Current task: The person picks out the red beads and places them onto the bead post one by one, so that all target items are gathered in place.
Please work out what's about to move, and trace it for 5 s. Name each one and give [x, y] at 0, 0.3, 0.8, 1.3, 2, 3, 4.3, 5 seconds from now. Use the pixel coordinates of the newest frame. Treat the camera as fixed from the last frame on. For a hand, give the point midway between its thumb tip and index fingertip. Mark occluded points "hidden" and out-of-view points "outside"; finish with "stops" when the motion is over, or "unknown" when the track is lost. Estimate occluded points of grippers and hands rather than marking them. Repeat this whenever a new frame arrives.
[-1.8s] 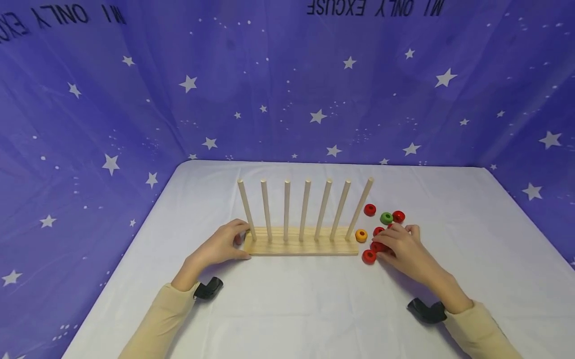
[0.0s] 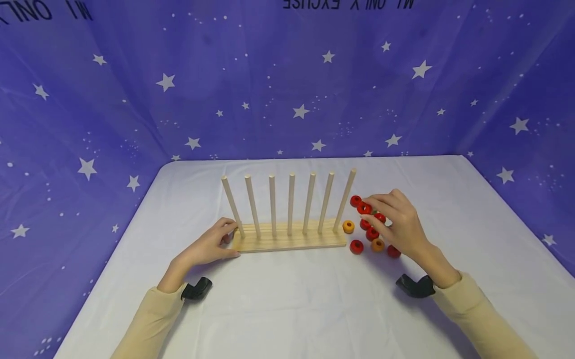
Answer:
red wooden bead: [364, 208] [363, 198] [363, 182] [357, 173] [352, 167] [352, 171] [346, 188] [344, 197]
right hand: [362, 209] [362, 199] [362, 183] [356, 173] [352, 166] [351, 172] [345, 189] [344, 199]

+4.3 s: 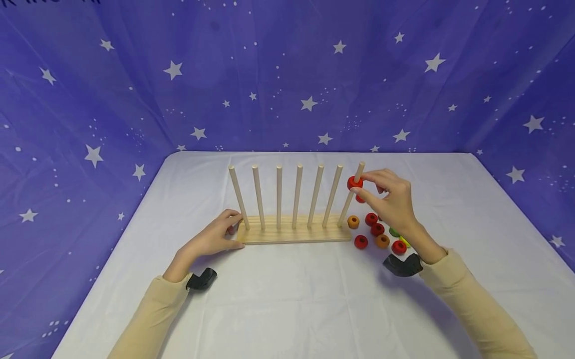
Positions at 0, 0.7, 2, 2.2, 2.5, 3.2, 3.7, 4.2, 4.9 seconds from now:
red wooden bead: [355, 183] [352, 193] [345, 210] [344, 212] [343, 216] [341, 222] stops
right hand: [354, 184] [352, 195] [346, 213] [345, 216] [342, 221] [341, 226] [341, 227] [351, 224] [362, 236]

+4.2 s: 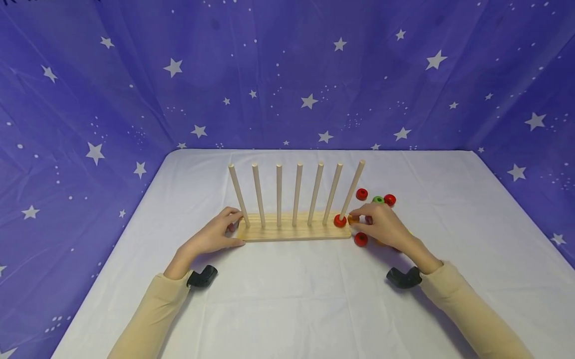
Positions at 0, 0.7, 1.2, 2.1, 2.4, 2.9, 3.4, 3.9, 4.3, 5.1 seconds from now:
red wooden bead: [360, 239] [360, 239] [361, 239] [360, 235] [362, 230] [365, 221] [368, 210] [370, 198] [373, 189] [373, 173]
right hand: [351, 222] [362, 234] [360, 241] [358, 238] [360, 233] [363, 223] [367, 214] [370, 201] [373, 191] [375, 176]

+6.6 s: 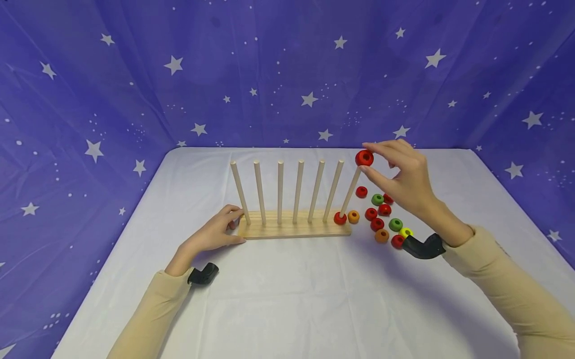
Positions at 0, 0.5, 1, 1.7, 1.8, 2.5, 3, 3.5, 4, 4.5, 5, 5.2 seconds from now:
red wooden bead: [364, 158] [363, 159] [362, 161] [360, 168] [359, 169] [354, 182] [352, 190] [348, 196] [345, 204] [343, 209] [342, 214] [342, 214]
right hand: [362, 157] [363, 160] [361, 162] [359, 169] [359, 171] [353, 185] [350, 193] [347, 200] [344, 208] [342, 214] stops

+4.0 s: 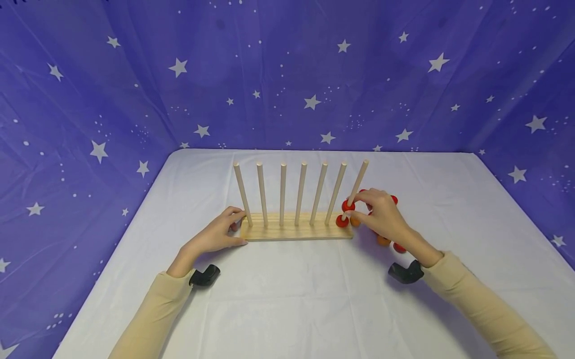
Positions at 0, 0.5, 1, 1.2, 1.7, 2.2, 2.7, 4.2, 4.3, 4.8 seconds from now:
right hand: [346, 211] [344, 216] [344, 220] [344, 220] [355, 212] [363, 197] [366, 192] [368, 197] [369, 196] [372, 194]

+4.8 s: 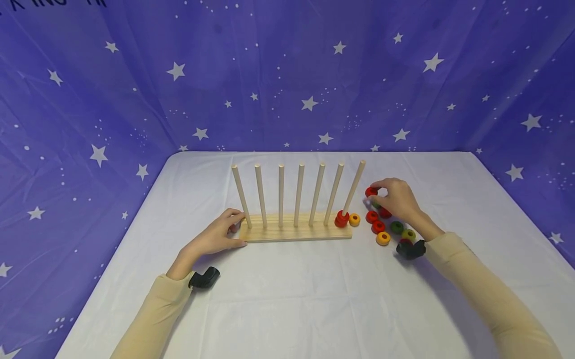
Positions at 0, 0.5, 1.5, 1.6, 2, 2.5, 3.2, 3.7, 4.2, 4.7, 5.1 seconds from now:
red wooden bead: [371, 191] [373, 190] [378, 178] [378, 176] [378, 170] [376, 166] [369, 163] [365, 160] [362, 163] [360, 170] [356, 178]
right hand: [370, 194] [373, 191] [379, 179] [379, 178] [379, 172] [378, 167] [370, 164] [365, 160] [363, 163] [360, 171] [357, 180]

